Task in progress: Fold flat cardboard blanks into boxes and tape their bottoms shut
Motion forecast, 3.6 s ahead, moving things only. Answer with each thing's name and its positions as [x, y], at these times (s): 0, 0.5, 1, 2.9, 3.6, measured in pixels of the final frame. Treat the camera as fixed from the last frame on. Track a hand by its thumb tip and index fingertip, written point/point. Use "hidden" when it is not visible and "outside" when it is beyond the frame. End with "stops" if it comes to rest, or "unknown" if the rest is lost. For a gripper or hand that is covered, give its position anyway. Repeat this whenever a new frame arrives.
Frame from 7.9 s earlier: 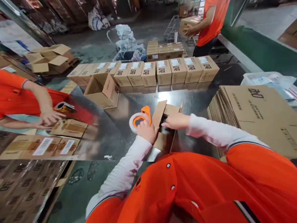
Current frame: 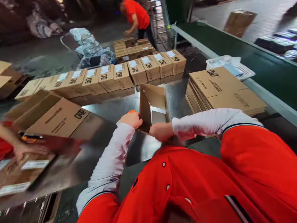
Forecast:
orange tape dispenser: [132, 113] [119, 129] [129, 131] [152, 108] [143, 156]
printed brown cardboard box: [153, 110] [152, 123] [153, 121] [155, 118] [152, 128]
left hand: [140, 120]/[139, 119] [133, 130]/[133, 130] [143, 129]/[142, 130] [156, 113]/[152, 106] [145, 172]/[142, 152]

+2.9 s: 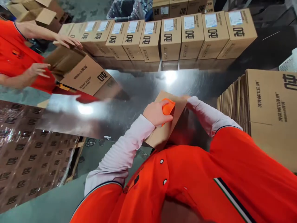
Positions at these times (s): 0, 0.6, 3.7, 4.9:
orange tape dispenser: [168, 108] [139, 155] [134, 148] [168, 142]
printed brown cardboard box: [166, 121] [163, 121] [105, 79] [105, 79]
left hand: [169, 117]/[168, 104] [135, 174]/[140, 150] [135, 155]/[133, 144] [169, 148]/[169, 137]

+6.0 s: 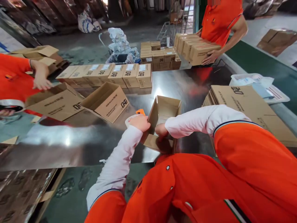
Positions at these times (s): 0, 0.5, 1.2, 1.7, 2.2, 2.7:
orange tape dispenser: [150, 114] [148, 119] [149, 122] [158, 124] [164, 122] [165, 121]
printed brown cardboard box: [162, 123] [169, 124] [167, 125] stops
right hand: [154, 133]/[157, 129] [163, 133]/[168, 126] [159, 125]/[153, 121] [167, 108]/[166, 105] [168, 102]/[169, 114] [167, 103]/[172, 106]

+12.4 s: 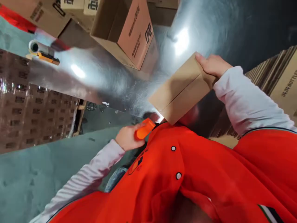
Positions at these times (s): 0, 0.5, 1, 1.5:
orange tape dispenser: [145, 129] [143, 115] [142, 103] [124, 119]
printed brown cardboard box: [182, 90] [172, 75] [159, 56] [143, 32]

